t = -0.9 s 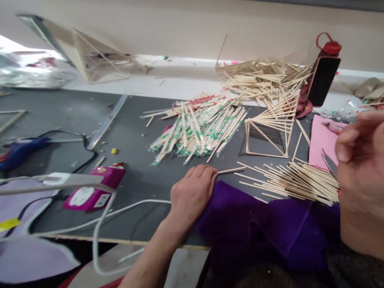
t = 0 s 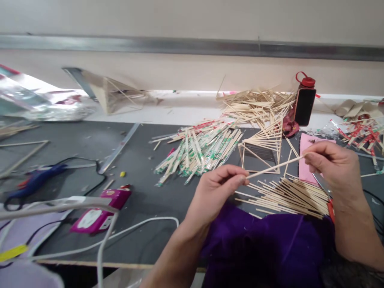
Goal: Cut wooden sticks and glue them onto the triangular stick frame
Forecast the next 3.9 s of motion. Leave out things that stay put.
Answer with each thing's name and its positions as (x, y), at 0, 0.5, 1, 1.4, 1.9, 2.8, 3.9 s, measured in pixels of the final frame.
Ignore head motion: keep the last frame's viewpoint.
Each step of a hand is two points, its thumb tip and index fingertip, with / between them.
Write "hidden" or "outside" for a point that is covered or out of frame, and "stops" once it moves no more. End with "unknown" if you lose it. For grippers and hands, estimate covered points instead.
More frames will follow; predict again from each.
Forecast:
bare wooden stick: (277, 166) (270, 144) (266, 144) (264, 148) (261, 149) (259, 149) (268, 157)
left hand: (246, 176)/(248, 175) (237, 141)/(239, 137) (231, 141)/(232, 137) (238, 147)/(236, 140) (237, 147)/(236, 142) (238, 145)/(236, 143) (239, 179)/(239, 178)
right hand: (301, 154)/(301, 157) (300, 147)/(302, 152) (290, 150)/(289, 152) (287, 153)/(286, 156) (283, 155)/(282, 159) (282, 157)/(278, 160) (297, 152)/(298, 157)

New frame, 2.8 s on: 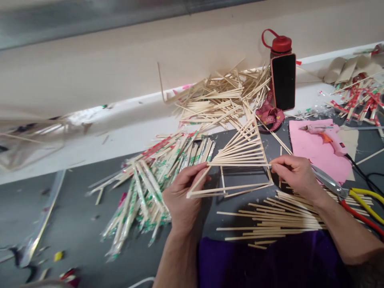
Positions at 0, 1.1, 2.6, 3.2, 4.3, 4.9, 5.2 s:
bare wooden stick: (240, 165) (254, 182) (234, 209) (233, 211) (253, 213) hidden hidden
left hand: (208, 169)/(206, 165) (221, 226)/(221, 220) (272, 254)/(275, 250) (264, 231)/(265, 234) (265, 236)/(259, 236) (261, 232)/(256, 235) (269, 235)/(265, 230)
right hand: (274, 166)/(270, 171) (294, 168)/(297, 172) (283, 177)/(288, 185) (285, 183)/(286, 186) (297, 185)/(300, 189) (293, 186)/(290, 186) (288, 194)/(287, 197)

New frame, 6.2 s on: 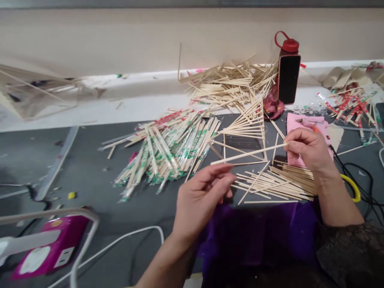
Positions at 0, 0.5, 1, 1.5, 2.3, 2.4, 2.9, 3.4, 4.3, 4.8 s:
bare wooden stick: (250, 154) (217, 175) (203, 175) (213, 174) (247, 136) (247, 136) (242, 141) stops
left hand: (234, 177)/(235, 169) (230, 172)/(230, 167) (213, 173)/(216, 168) (214, 169)/(217, 163) (200, 141)/(196, 131) (208, 143)/(204, 132) (215, 142)/(213, 136) stops
right hand: (285, 146)/(285, 145) (263, 167)/(262, 171) (276, 157)/(279, 166) (269, 179)/(266, 174) (277, 143)/(274, 145) (276, 143)/(272, 146) (268, 145)/(265, 149) stops

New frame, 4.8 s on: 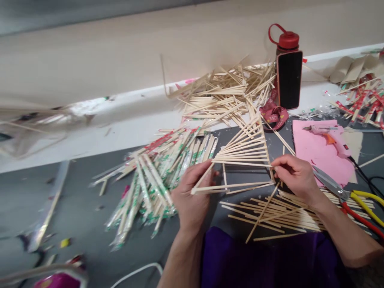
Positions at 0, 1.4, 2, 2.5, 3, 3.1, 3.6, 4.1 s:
bare wooden stick: (242, 163) (240, 161) (258, 121) (275, 216) (281, 213) (280, 214) (276, 211) (277, 204)
left hand: (212, 169)/(212, 162) (204, 170)/(203, 161) (182, 201)/(180, 190) (257, 229)/(256, 229) (252, 235)/(255, 231) (257, 238)/(259, 234) (266, 238)/(268, 231) (233, 220)/(236, 216)
right hand: (277, 168)/(270, 168) (278, 166)/(271, 162) (295, 155)/(292, 154) (301, 185)/(297, 187) (302, 183)/(300, 183) (300, 181)/(299, 182) (300, 182)/(297, 180) (299, 180)/(298, 177)

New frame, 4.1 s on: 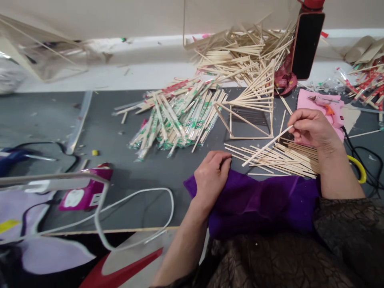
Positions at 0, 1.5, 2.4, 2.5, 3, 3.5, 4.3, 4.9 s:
bare wooden stick: (268, 145) (266, 146) (236, 142) (235, 139) (258, 165) (251, 172) stops
scissors with red and yellow handles: (356, 168) (356, 168) (356, 168) (356, 168) (356, 168) (356, 168) (356, 168) (329, 158)
left hand: (229, 158)/(232, 157) (248, 160)/(253, 152) (246, 141)/(253, 138) (244, 142)/(251, 138) (269, 155)/(275, 157) (268, 152)/(267, 152) (271, 156)/(270, 154) (269, 153)/(269, 151)
right hand: (291, 127)/(290, 124) (287, 129)/(286, 126) (282, 135)/(278, 135) (284, 131)/(280, 130) (270, 139)/(268, 138) (271, 143)/(270, 149) (301, 121)/(301, 131) (343, 168)/(344, 167)

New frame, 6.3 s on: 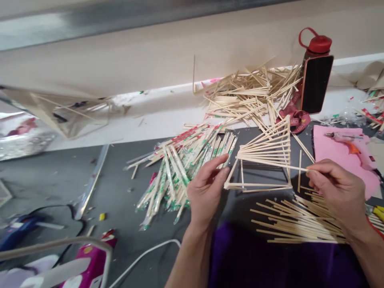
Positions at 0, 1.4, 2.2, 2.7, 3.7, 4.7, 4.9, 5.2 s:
bare wooden stick: (273, 163) (261, 163) (262, 163) (262, 165) stops
left hand: (228, 168)/(225, 158) (232, 168)/(230, 160) (228, 170)/(228, 162) (228, 172)/(228, 164) (228, 170)/(228, 162) (227, 174)/(225, 166) stops
right hand: (309, 172)/(306, 175) (293, 168)/(289, 170) (293, 169)/(289, 173) stops

